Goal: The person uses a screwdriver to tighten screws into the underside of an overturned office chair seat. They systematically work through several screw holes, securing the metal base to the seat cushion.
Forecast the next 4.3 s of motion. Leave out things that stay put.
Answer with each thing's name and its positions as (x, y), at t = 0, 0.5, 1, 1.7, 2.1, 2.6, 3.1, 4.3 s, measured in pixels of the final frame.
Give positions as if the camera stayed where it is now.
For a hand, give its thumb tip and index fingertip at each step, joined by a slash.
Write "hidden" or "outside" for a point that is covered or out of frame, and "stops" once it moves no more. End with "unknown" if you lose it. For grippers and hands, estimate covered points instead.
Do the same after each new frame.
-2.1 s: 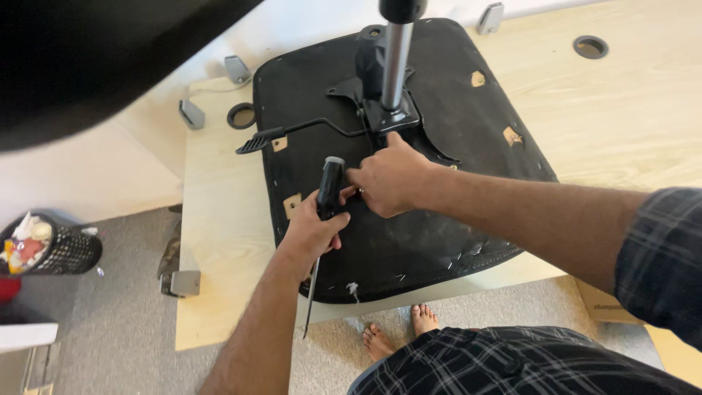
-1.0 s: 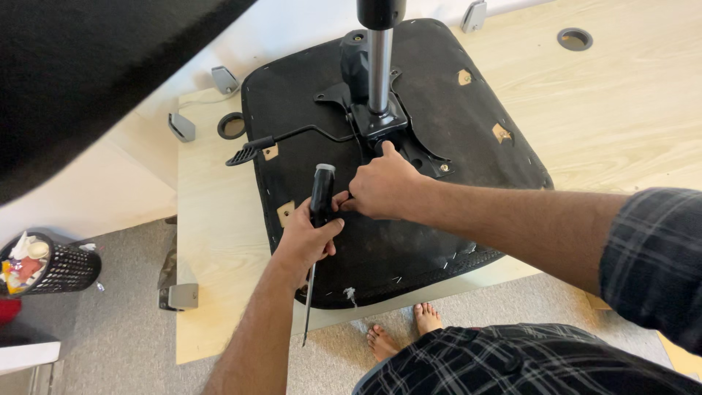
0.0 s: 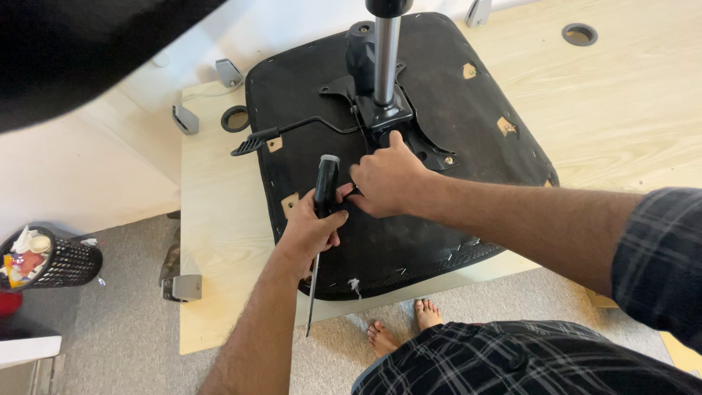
black-handled screwdriver with grey cap: (320, 230) (320, 232) (321, 230) (322, 232) (322, 231) (319, 232) (322, 233) (284, 123)
left hand: (346, 216)/(341, 201) (347, 217)/(341, 203) (348, 216)/(341, 202) (349, 216)/(344, 200) (348, 218)/(346, 200) (346, 217)/(341, 202) (349, 219)/(343, 202) (283, 75)/(279, 81)
right hand: (361, 202)/(382, 190) (359, 199)/(364, 175) (360, 199)/(367, 181) (361, 197)/(393, 196) (366, 195)/(367, 174) (358, 197)/(376, 189) (361, 193)/(362, 179) (384, 210)/(365, 194)

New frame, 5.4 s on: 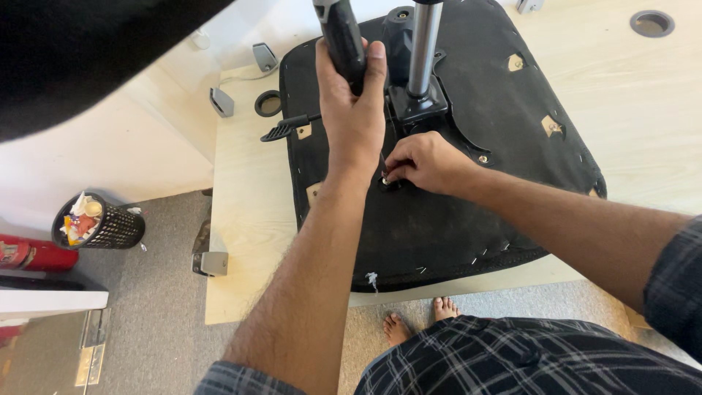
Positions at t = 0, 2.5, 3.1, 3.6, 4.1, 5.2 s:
black-handled screwdriver with grey cap: (360, 90) (377, 103) (381, 103) (385, 103) (382, 98) (380, 103)
left hand: (379, 45)/(362, 43) (366, 108)/(383, 69) (395, 113)/(377, 81) (401, 139)/(378, 89) (387, 177)/(391, 168) (414, 131)/(369, 91)
right hand: (390, 178)/(387, 168) (385, 7)/(345, 18) (370, 39)/(361, 27) (386, 11)/(380, 22) unknown

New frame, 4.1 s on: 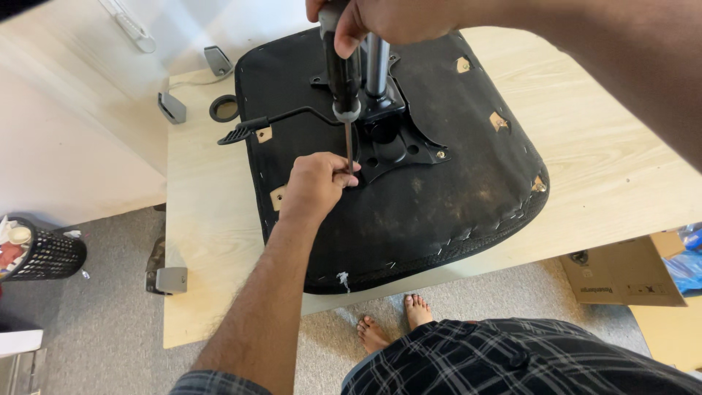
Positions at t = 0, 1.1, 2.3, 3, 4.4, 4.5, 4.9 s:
left hand: (354, 176)/(357, 167) (377, 126)/(332, 88) (369, 94)/(331, 47) (385, 108)/(345, 91) (354, 117)/(336, 46) (372, 124)/(338, 46) (346, 117)/(343, 71)

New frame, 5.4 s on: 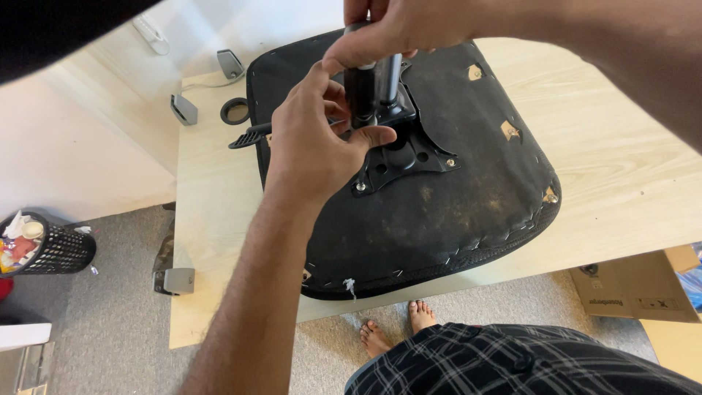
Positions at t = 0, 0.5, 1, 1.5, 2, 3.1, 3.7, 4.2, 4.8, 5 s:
left hand: (392, 135)/(347, 86) (349, 128)/(354, 78) (361, 121)/(359, 85) (374, 132)/(347, 73) (362, 138)/(353, 86) (376, 142)/(364, 113) (355, 137)/(375, 109) (372, 139)/(363, 96) (343, 131)/(365, 104) (358, 141)/(363, 94)
right hand: (347, 62)/(369, 42) (372, 67)/(347, 51) (346, 61)/(360, 35) (352, 65)/(370, 39) (348, 73)/(355, 43) (358, 81)/(376, 56) (355, 91)/(343, 51) (357, 72)/(363, 49) (346, 62)/(385, 52) (351, 68)/(400, 56)

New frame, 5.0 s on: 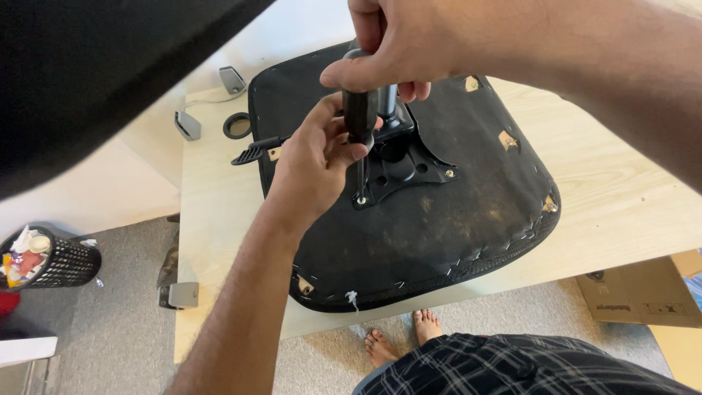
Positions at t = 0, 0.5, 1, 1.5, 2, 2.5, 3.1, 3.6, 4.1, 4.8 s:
left hand: (357, 149)/(361, 104) (358, 194)/(359, 190) (358, 193)/(357, 192) (382, 166)/(341, 124) (376, 132)/(347, 110) (343, 138)/(360, 116) (384, 124)/(355, 104) (335, 127)/(331, 81) (386, 146)/(351, 101) (344, 136)/(357, 105)
right hand: (348, 79)/(397, 67) (330, 83)/(372, 67) (322, 77)/(363, 67) (324, 81)/(370, 70) (346, 97)/(323, 61) (344, 98)/(345, 60) (329, 87)/(355, 59) (354, 77)/(331, 54) (354, 80)/(371, 57) (352, 84)/(332, 55)

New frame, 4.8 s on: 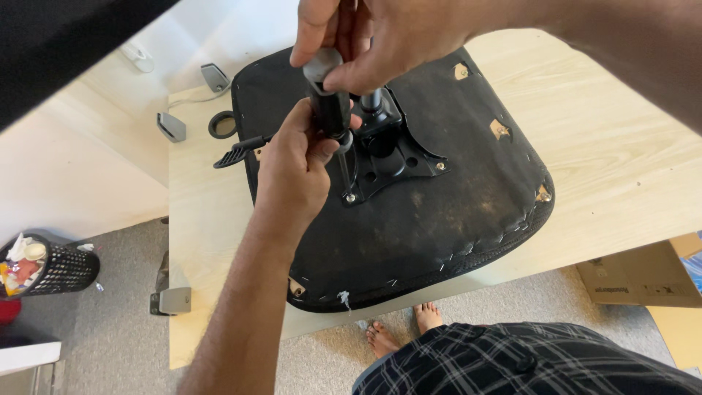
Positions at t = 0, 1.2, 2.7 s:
black-handled screwdriver with grey cap: (337, 128) (343, 128) (334, 148)
small silver screw: (351, 197) (351, 202) (354, 211)
left hand: (328, 137)/(339, 105) (344, 139)/(328, 93) (365, 144)/(338, 133)
right hand: (329, 85)/(306, 56) (328, 77)/(326, 51) (334, 112)/(325, 90)

